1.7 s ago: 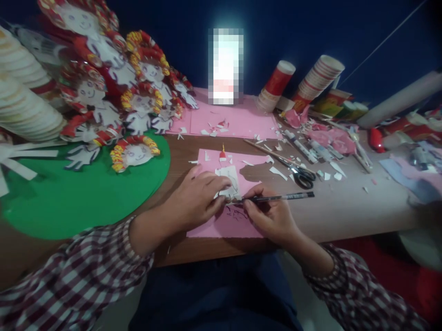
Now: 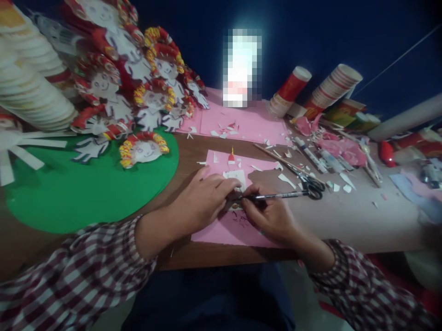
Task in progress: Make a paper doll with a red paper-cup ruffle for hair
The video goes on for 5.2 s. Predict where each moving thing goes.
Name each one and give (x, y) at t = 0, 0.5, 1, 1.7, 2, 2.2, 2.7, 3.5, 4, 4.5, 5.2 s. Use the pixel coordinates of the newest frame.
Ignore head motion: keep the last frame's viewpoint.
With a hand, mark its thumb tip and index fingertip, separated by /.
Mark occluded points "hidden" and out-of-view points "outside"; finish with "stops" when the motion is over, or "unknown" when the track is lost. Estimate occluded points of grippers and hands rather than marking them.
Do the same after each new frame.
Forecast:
left hand: (223, 198)/(238, 189) (223, 197)/(237, 190) (223, 198)/(238, 190) (224, 198)/(236, 198) stops
right hand: (243, 200)/(242, 200) (243, 200)/(242, 200) (243, 202)/(243, 202) (243, 204)/(243, 204) (243, 204)/(243, 204) (243, 205)/(243, 204) (243, 206)/(243, 205) (243, 207)/(241, 205) (243, 207)/(242, 206) (244, 208)/(244, 206) (249, 203)/(250, 203)

